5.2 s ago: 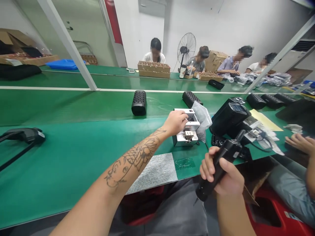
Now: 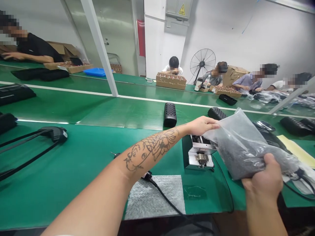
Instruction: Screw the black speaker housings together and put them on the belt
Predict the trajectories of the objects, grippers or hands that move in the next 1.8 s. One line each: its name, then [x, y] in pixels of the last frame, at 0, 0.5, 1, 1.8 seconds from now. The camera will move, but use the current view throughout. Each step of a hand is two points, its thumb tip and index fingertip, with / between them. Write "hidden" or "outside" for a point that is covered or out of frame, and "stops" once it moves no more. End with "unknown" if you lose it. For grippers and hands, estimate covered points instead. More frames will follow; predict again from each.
translucent plastic bag of screws: [242, 147] [237, 142] [232, 142] [228, 145]
left hand: [223, 127]/[222, 130] [217, 124]/[218, 127] [215, 124]/[215, 130] [213, 127]/[219, 129]
right hand: [262, 154]/[266, 151] [265, 145]/[263, 141] [256, 144]/[252, 140] [247, 149]/[255, 147]

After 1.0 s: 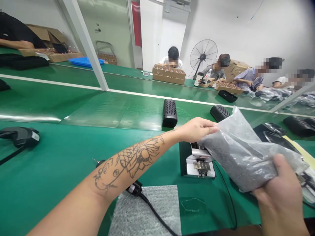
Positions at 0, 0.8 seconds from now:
translucent plastic bag of screws: [243, 152] [235, 154]
right hand: [273, 155]/[267, 149] [260, 159]/[268, 157]

